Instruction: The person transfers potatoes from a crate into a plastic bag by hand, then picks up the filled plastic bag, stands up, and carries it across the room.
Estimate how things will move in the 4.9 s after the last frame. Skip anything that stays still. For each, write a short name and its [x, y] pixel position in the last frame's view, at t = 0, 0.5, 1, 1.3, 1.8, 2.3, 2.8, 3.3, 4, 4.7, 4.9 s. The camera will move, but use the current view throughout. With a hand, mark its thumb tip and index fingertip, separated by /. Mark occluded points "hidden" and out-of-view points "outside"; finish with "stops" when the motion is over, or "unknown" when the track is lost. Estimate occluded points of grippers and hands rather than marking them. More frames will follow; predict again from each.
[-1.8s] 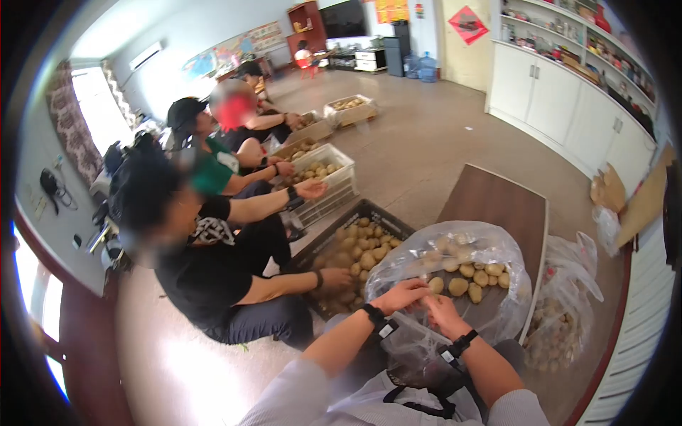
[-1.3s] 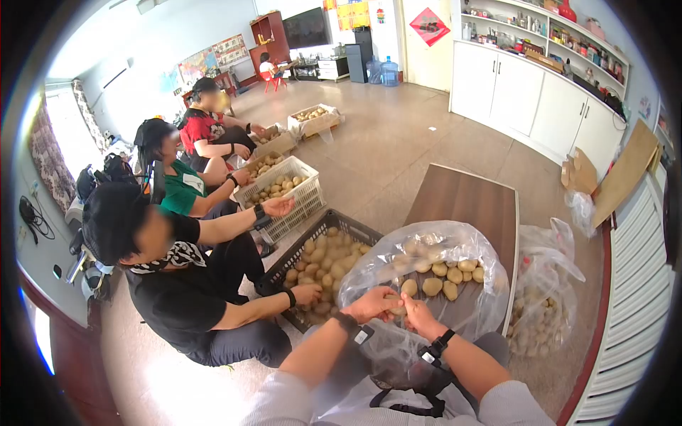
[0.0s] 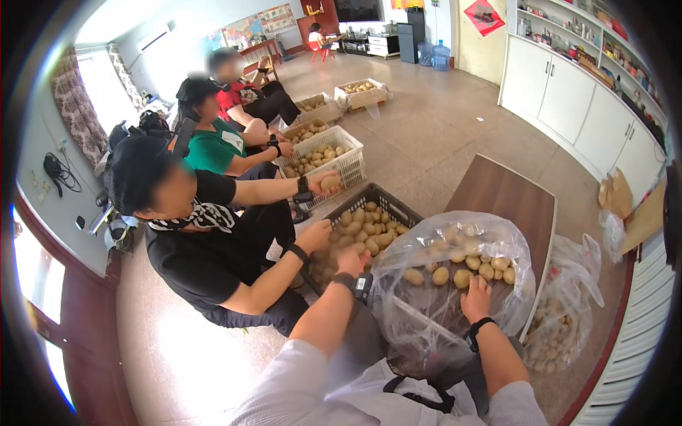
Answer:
oval yellow potato: [462, 279] [462, 279] [455, 281] [455, 282] [451, 289] [451, 288] [450, 292] [450, 291] [450, 294] [424, 283] [415, 284]
left hand: [361, 245]/[358, 243] [358, 247]/[352, 254] [361, 243]/[361, 241] [374, 235]/[374, 230] [374, 229]/[381, 237] [423, 279]/[421, 283] [430, 282]/[424, 286] [419, 253]/[424, 257] [413, 264]/[411, 271] [427, 264]/[427, 271] [421, 266]/[423, 270]
right hand: [464, 294]/[474, 274] [461, 292]/[469, 270] [454, 286]/[465, 271] [451, 288]/[465, 273] [447, 294]/[462, 281] [446, 294]/[461, 281] [446, 299]/[463, 283] [447, 299]/[460, 282] [448, 302]/[459, 282] [419, 285]/[431, 275] [423, 287]/[431, 277]

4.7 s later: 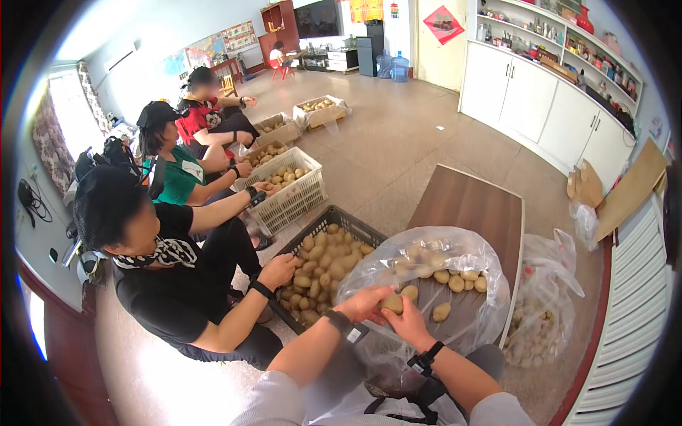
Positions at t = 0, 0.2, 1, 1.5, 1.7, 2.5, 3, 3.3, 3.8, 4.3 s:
oval yellow potato: [441, 312] [441, 312] [436, 315] [440, 313] [421, 312] [349, 277] hidden hidden hidden hidden
left hand: [392, 286]/[393, 292] [387, 289]/[389, 292] [333, 280]/[328, 277] [331, 269]/[333, 268] [362, 276]/[363, 273] [348, 266]/[352, 266] [326, 276]/[324, 278] [327, 280]/[324, 280] [329, 271]/[331, 269] [331, 268]/[333, 269]
right hand: [387, 308]/[399, 296] [391, 310]/[398, 299] [436, 321]/[437, 309] [435, 312]/[440, 303] [421, 313]/[422, 301] [402, 337]/[416, 324] [402, 352]/[422, 338] [411, 343]/[433, 339] [410, 346]/[422, 348] [410, 345]/[422, 347]

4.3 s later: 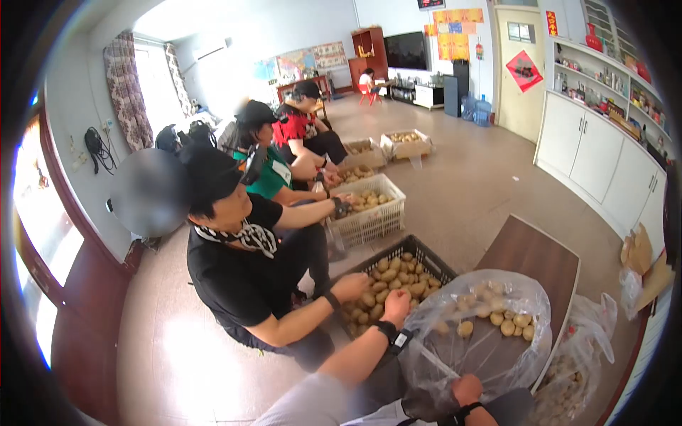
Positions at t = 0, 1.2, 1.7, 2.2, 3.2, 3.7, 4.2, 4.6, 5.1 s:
left hand: [407, 290]/[407, 290] [411, 293]/[412, 293] [432, 300]/[432, 302] [446, 314]/[446, 318] [453, 330]/[448, 328] [451, 306]/[451, 290] [448, 311]/[448, 296] [452, 307]/[449, 297] [453, 309]/[451, 307]
right hand: [454, 375]/[462, 380] [473, 367]/[468, 375] [463, 372]/[462, 379] [457, 375]/[458, 383] [490, 315]/[488, 319] [523, 281]/[518, 280] [507, 297]/[513, 292] [490, 321]/[491, 306] [487, 329]/[488, 316]

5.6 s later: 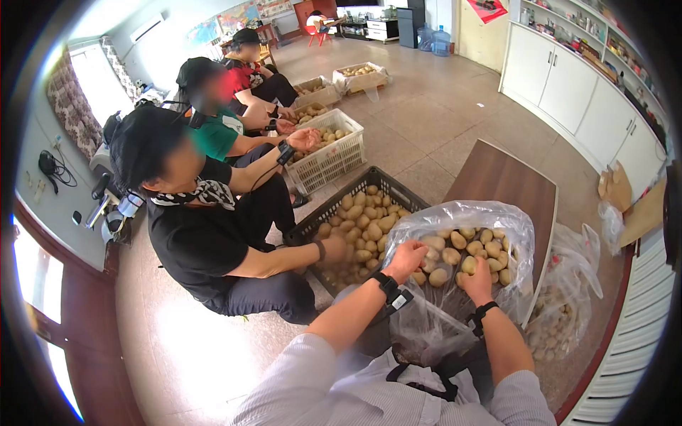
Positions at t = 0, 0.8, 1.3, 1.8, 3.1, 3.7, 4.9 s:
oval yellow potato: [469, 265] [408, 245] hidden hidden hidden hidden hidden
oval brownish potato: [464, 280] [464, 280] [464, 280] [464, 280] hidden hidden [454, 292]
left hand: [427, 244]/[427, 246] [407, 226]/[411, 233] [367, 234]/[367, 237] [363, 247]/[360, 241] [403, 235]/[398, 239] [401, 235]/[396, 237] [415, 237]/[408, 233]
right hand: [465, 270]/[476, 255] [446, 273]/[448, 270] [443, 281]/[452, 266] [436, 267]/[439, 253] [421, 262]/[427, 242] [419, 271]/[421, 244] [449, 303]/[453, 286]

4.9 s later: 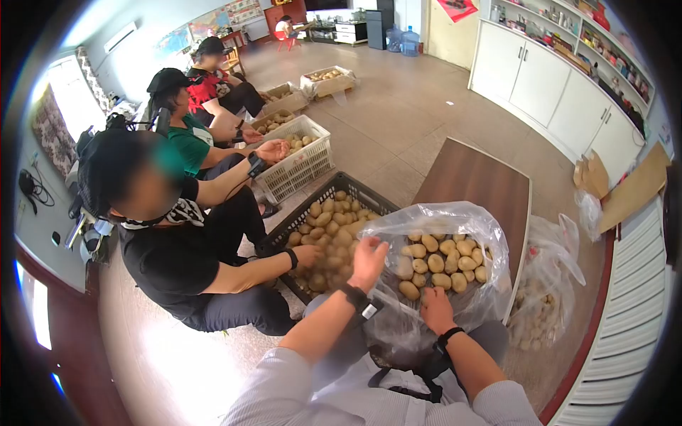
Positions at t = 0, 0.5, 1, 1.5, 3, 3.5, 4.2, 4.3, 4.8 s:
oval brownish potato: [428, 293] [417, 281] [401, 265] [348, 239] hidden hidden hidden hidden hidden
oval yellow potato: [441, 281] [441, 281] [441, 281] [452, 274] [442, 290] [433, 287] [407, 279] [406, 274] [367, 242]
left hand: [384, 242]/[376, 239] [413, 269]/[407, 270] [400, 250]/[401, 253] [344, 229]/[351, 233] [336, 243]/[336, 248] [367, 238]/[368, 238] [408, 260]/[412, 267] [405, 258]/[408, 263] [357, 231]/[362, 232]
right hand: [424, 304]/[427, 287] [406, 285]/[416, 272] [424, 289]/[428, 280] [442, 286]/[452, 269] [436, 292]/[443, 280] [428, 288]/[433, 275] [416, 267]/[416, 275] [421, 267]/[422, 271] [457, 277]/[474, 262]

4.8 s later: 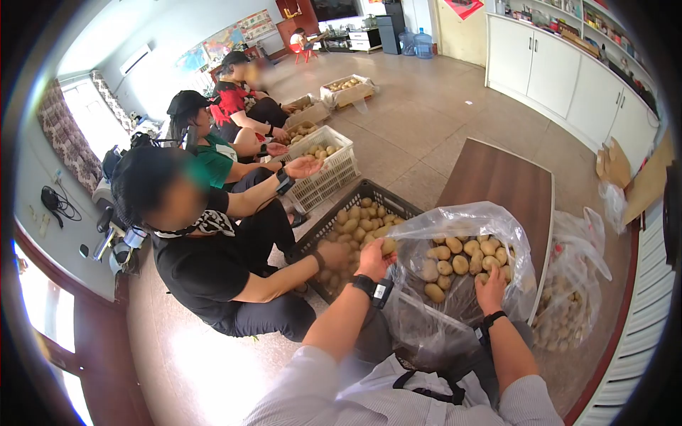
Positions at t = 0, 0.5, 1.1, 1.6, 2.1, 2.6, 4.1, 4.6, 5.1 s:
oval yellow potato: [482, 278] [478, 278] [478, 283] [458, 296] [465, 287] [431, 285] hidden hidden hidden
small yellow potato: hidden hidden hidden hidden hidden [468, 290] [451, 293] [423, 271] hidden
left hand: [381, 236]/[386, 236] [370, 253]/[368, 252] [360, 247]/[364, 248] [390, 243]/[391, 241] [421, 261]/[421, 262] [434, 266]/[437, 274] [378, 242]/[382, 246] [423, 256]/[426, 263] [373, 242]/[375, 240]
right hand: [480, 277]/[496, 262] [475, 284]/[485, 269] [474, 289]/[485, 273] [457, 302]/[463, 286] [461, 291]/[472, 277] [437, 275]/[434, 285] [452, 283]/[449, 286] [436, 268]/[436, 268] [498, 262]/[508, 256]

